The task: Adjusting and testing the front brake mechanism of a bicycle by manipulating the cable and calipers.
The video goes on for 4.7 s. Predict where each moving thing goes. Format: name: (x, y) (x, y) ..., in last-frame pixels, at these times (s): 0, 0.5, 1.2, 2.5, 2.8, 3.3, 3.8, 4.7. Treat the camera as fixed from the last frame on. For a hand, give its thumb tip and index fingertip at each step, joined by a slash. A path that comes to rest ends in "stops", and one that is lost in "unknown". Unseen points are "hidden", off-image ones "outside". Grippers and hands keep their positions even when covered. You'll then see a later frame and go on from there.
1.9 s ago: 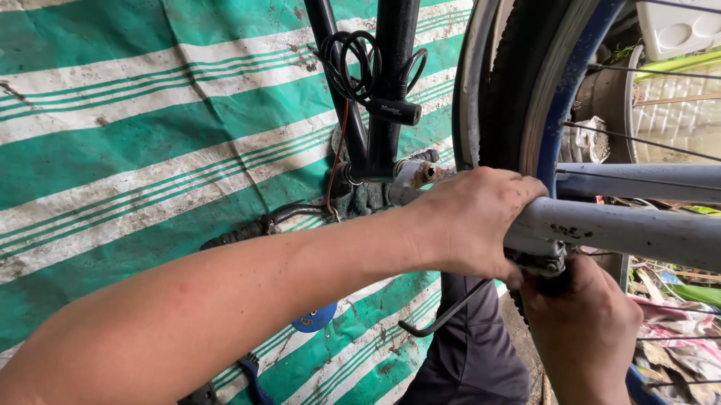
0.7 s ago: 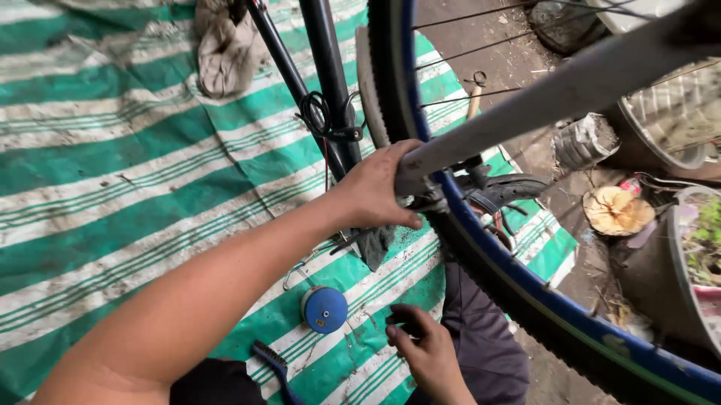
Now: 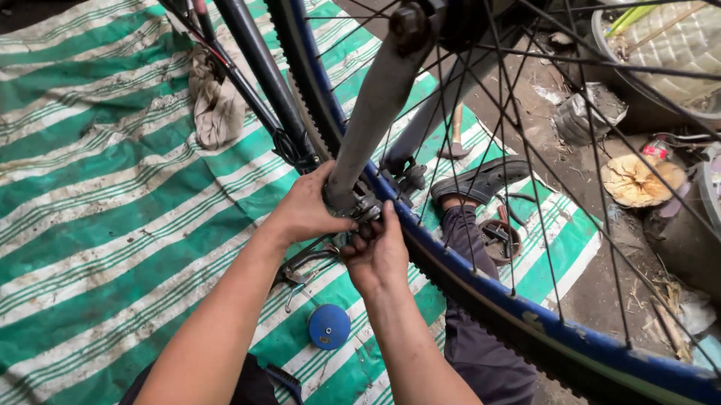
dark L-shaped hex key: (358, 234) (361, 247) (350, 224) (338, 241) (339, 235) (347, 235) (341, 245) (384, 262)
left hand: (355, 228)/(344, 185) (358, 224)/(343, 171) (325, 246)/(318, 253) (316, 233)/(306, 229) (323, 239)/(316, 229) (320, 244)/(317, 231) (342, 198)/(342, 176) (339, 152)/(366, 181)
right hand: (392, 202)/(377, 224) (372, 244)/(360, 250) (357, 230)/(344, 219) (365, 224)/(366, 227) (363, 226)/(362, 222) (360, 233)/(357, 225) (360, 230)/(361, 228) (388, 249)/(396, 204)

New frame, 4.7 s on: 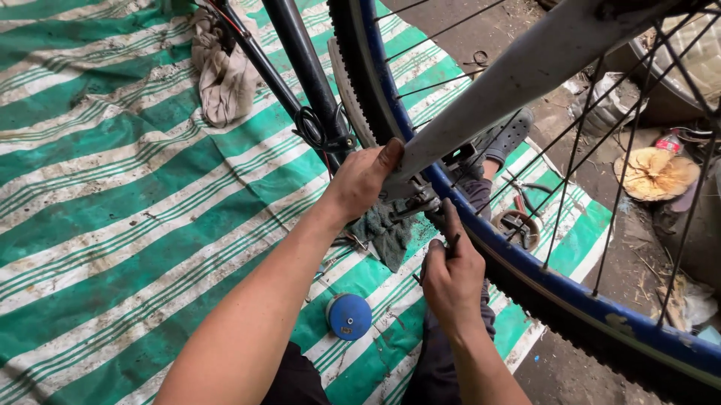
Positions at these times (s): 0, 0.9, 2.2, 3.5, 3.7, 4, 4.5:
dark L-shaped hex key: (434, 259) (441, 269) (431, 282) (440, 253) (441, 262) (430, 267) (393, 276)
left hand: (393, 140)/(410, 171) (410, 211)/(412, 231) (399, 204)/(402, 218) (429, 179)/(424, 153) (429, 176)/(426, 152) (427, 181)/(424, 153) (432, 180)/(429, 155)
right hand: (437, 246)/(448, 198) (448, 242)/(457, 207) (434, 258)/(446, 222) (446, 231)/(450, 193) (448, 232)/(453, 195) (426, 277)/(429, 252) (403, 255)/(397, 251)

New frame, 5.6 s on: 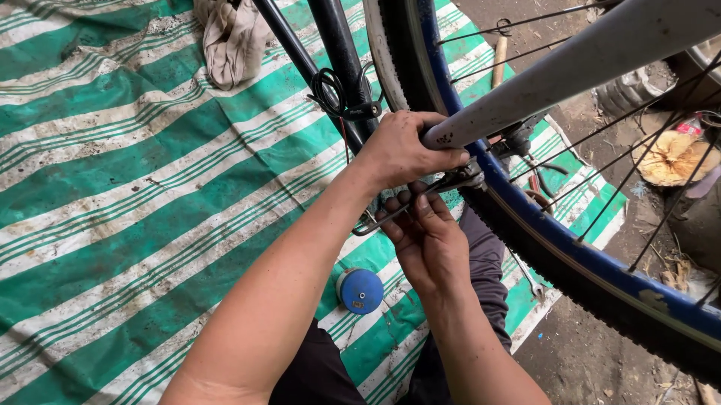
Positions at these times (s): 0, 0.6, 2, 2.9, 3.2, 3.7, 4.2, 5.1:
dark L-shaped hex key: (403, 208) (402, 198) (400, 329) (454, 209) (451, 210) (448, 210) (456, 206) (409, 199)
left hand: (462, 159)/(458, 135) (462, 168)/(457, 142) (469, 154)/(467, 139) (476, 152)/(472, 136) (476, 153)/(472, 137) (464, 179)/(465, 140) (440, 185)/(462, 136) (448, 178)/(456, 144)
right hand: (424, 197)/(419, 188) (421, 196)/(421, 193) (451, 352)/(397, 328) (462, 234)/(454, 215) (460, 233)/(453, 210) (473, 235)/(458, 215) (479, 227)/(473, 218) (406, 192)/(403, 186)

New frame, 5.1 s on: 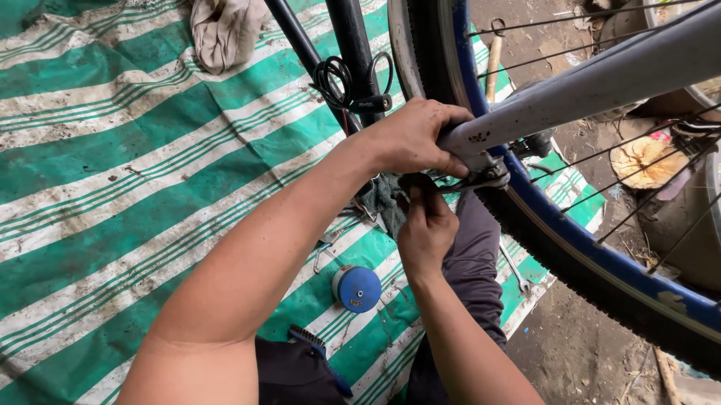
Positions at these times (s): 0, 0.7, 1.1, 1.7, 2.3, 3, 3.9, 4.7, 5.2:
dark L-shaped hex key: (419, 194) (424, 183) (424, 203) (461, 199) (456, 199) (450, 197) (466, 183) (449, 157) hidden
left hand: (467, 175)/(475, 140) (463, 174)/(472, 141) (466, 173)/(476, 136) (470, 171)/(477, 132) (474, 168)/(474, 135) (460, 165)/(471, 124) (459, 161)/(470, 123) (459, 158)/(470, 121) (454, 152)/(463, 117)
right hand: (417, 186)/(413, 180) (414, 172)/(400, 194) (387, 194)/(385, 188) (481, 232)/(462, 199) (471, 225)/(460, 200) (476, 229)/(463, 192) (487, 189)/(495, 194) (506, 156)/(511, 161) (487, 158)/(482, 148)

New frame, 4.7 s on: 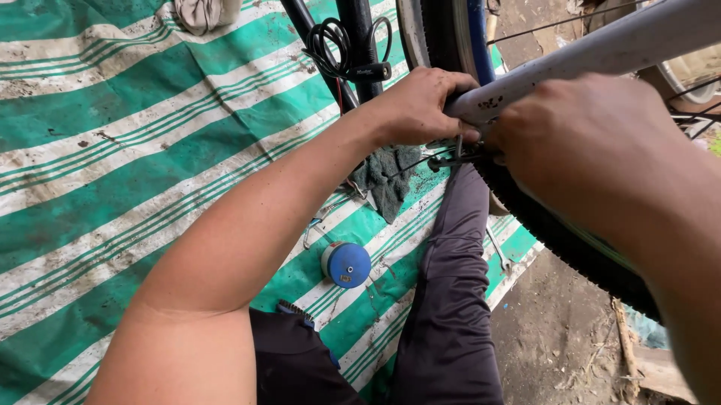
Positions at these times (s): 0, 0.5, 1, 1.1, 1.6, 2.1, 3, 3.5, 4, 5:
dark L-shaped hex key: (462, 141) hidden hidden hidden hidden hidden (470, 189) (474, 197) (467, 192) (469, 213)
left hand: (470, 142)/(482, 104) (465, 136)/(475, 99) (460, 113)/(477, 92) (458, 105)/(469, 95) (449, 110)/(443, 115) (462, 123)/(463, 110) (468, 147)/(483, 105) (467, 147)/(484, 106) (473, 154)/(477, 119) (473, 171)/(455, 110)
right hand: (523, 141)/(526, 147) (501, 143)/(495, 132) (465, 155)/(472, 145) (464, 162)/(470, 143) (446, 136)/(464, 126) (473, 133)/(490, 120) (499, 230)/(506, 200) (494, 242)/(501, 207) (491, 229)/(478, 206) (479, 229)/(454, 211)

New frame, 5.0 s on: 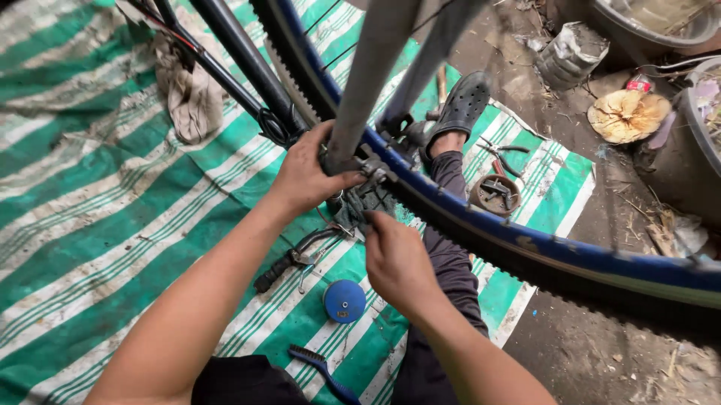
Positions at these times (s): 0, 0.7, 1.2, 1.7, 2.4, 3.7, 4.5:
dark L-shaped hex key: (365, 218) (363, 224) (348, 210) (372, 227) (371, 219) (394, 204) (404, 213)
left hand: (366, 184)/(346, 140) (336, 166)/(340, 185) (332, 167)/(332, 180) (339, 170)/(344, 187) (341, 180)/(347, 187) (361, 172)/(363, 173) (376, 178)/(384, 188)
right hand: (370, 229)/(358, 220) (385, 184)/(365, 186) (349, 224)/(349, 184) (413, 179)/(380, 183) (383, 200)/(389, 178) (413, 172)/(413, 169) (407, 163)/(412, 161)

